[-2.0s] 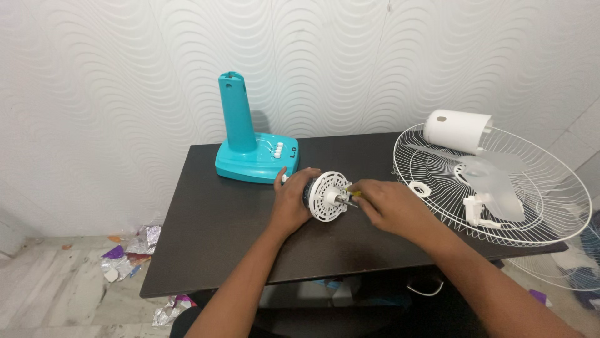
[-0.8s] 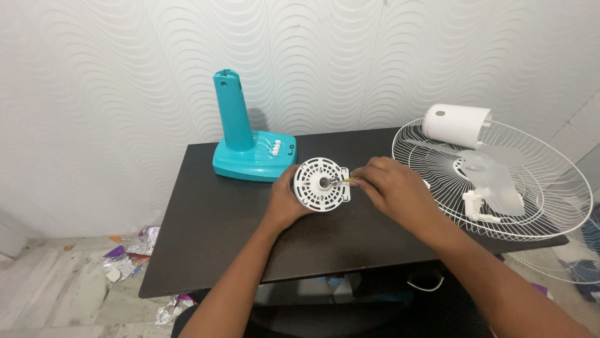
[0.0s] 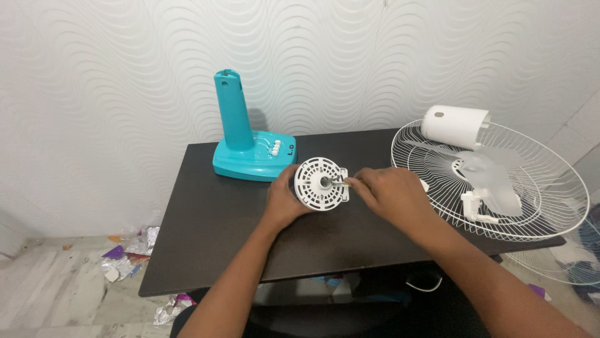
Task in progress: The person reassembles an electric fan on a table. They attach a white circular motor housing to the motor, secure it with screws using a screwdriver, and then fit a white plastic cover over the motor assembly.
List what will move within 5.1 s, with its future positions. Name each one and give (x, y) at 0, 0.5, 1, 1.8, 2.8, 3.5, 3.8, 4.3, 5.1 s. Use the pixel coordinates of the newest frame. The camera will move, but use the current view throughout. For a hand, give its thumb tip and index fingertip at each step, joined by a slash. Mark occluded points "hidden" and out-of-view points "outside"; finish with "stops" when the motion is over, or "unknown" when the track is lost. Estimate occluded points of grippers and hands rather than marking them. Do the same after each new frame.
fan motor with white circular plate: (319, 184) (319, 185) (321, 190) (321, 190) (321, 193) (317, 176) (316, 176) (323, 179) (330, 187)
yellow screwdriver: (349, 182) (364, 169) (345, 178) (345, 178) (356, 179) (379, 195) (396, 194) stops
white plastic motor cover: (455, 127) (455, 127) (455, 127) (455, 127) (455, 127) (455, 127) (451, 121) (453, 122) (354, 120)
left hand: (324, 204)/(304, 171) (324, 205)/(304, 172) (327, 208)/(311, 173) (327, 206)/(311, 172) (327, 207)/(316, 174) (320, 198)/(298, 167) (321, 199)/(301, 166) (321, 203)/(312, 165) (322, 212)/(317, 160)
right hand: (349, 182)/(361, 185) (369, 176)/(364, 166) (356, 183)/(349, 173) (358, 184)/(350, 174) (350, 184)/(372, 182) (373, 212)/(377, 201) (451, 126)/(457, 119) (463, 129)/(465, 119) (375, 162)/(369, 155)

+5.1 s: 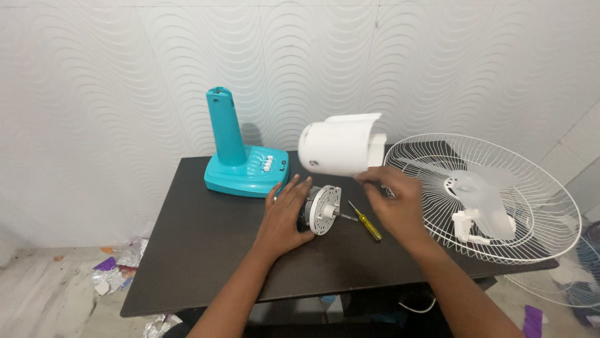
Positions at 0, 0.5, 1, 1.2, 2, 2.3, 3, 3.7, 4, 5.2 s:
fan motor with white circular plate: (320, 209) (319, 210) (319, 219) (319, 219) (312, 202) (315, 202) (309, 198) (335, 185) (332, 189) (288, 194)
white plastic motor cover: (340, 146) (317, 156) (277, 192) (249, 183) (233, 183) (235, 186) (239, 189) (237, 189) (257, 206) (279, 238)
left hand: (314, 232)/(309, 180) (307, 218)/(300, 188) (289, 220)/(251, 172) (263, 212)/(216, 174) (231, 202)/(206, 183) (230, 201)/(209, 182) (234, 203)/(215, 184) (250, 214)/(207, 182) (264, 230)/(236, 187) (288, 265)/(273, 207)
right hand: (366, 183)/(360, 177) (336, 191)/(332, 183) (310, 202)/(311, 190) (318, 219)/(332, 168) (336, 218)/(338, 197) (348, 211)/(347, 202) (318, 237)/(336, 171) (335, 191)/(349, 166) (334, 192)/(343, 167) (274, 223)/(285, 177)

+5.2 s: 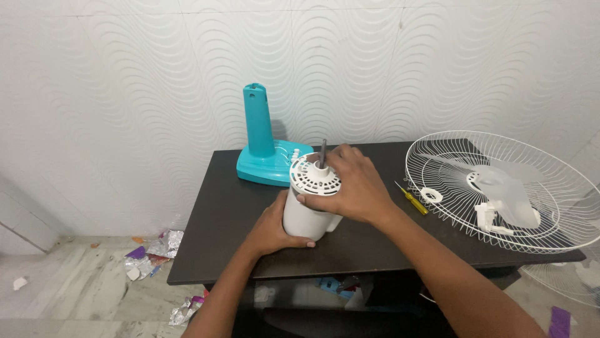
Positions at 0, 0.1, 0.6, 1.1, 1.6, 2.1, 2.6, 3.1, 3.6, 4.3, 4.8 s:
fan motor with white circular plate: (315, 177) (310, 184) (311, 190) (303, 191) (302, 193) (309, 186) stops
left hand: (312, 245)/(299, 193) (314, 247)/(305, 193) (314, 244)/(303, 197) (312, 247)/(304, 205) (308, 241)/(296, 186) (304, 228)/(275, 169) (303, 222)/(280, 166) (305, 209)/(294, 168) (303, 206)/(289, 172) (314, 224)/(290, 173) (312, 226)/(288, 173)
right hand: (303, 203)/(313, 161) (297, 207)/(311, 168) (301, 220)/(308, 177) (293, 220)/(304, 176) (290, 226)/(313, 175) (334, 196)/(325, 173) (335, 215)/(323, 185) (334, 217)/(327, 189) (325, 220)/(323, 185) (325, 203)/(320, 188) (326, 208)/(329, 189)

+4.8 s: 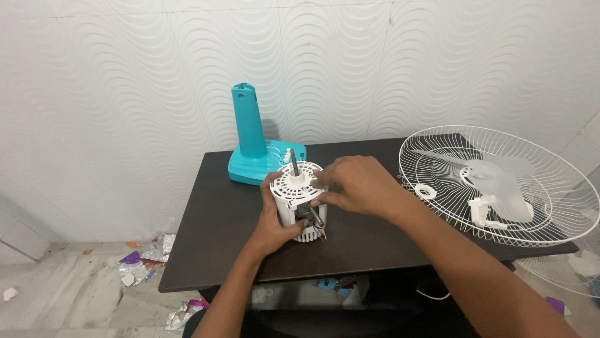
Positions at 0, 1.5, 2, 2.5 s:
left hand: (304, 224)/(278, 171) (299, 200)/(279, 161) (309, 217)/(279, 164) (295, 221)/(273, 165)

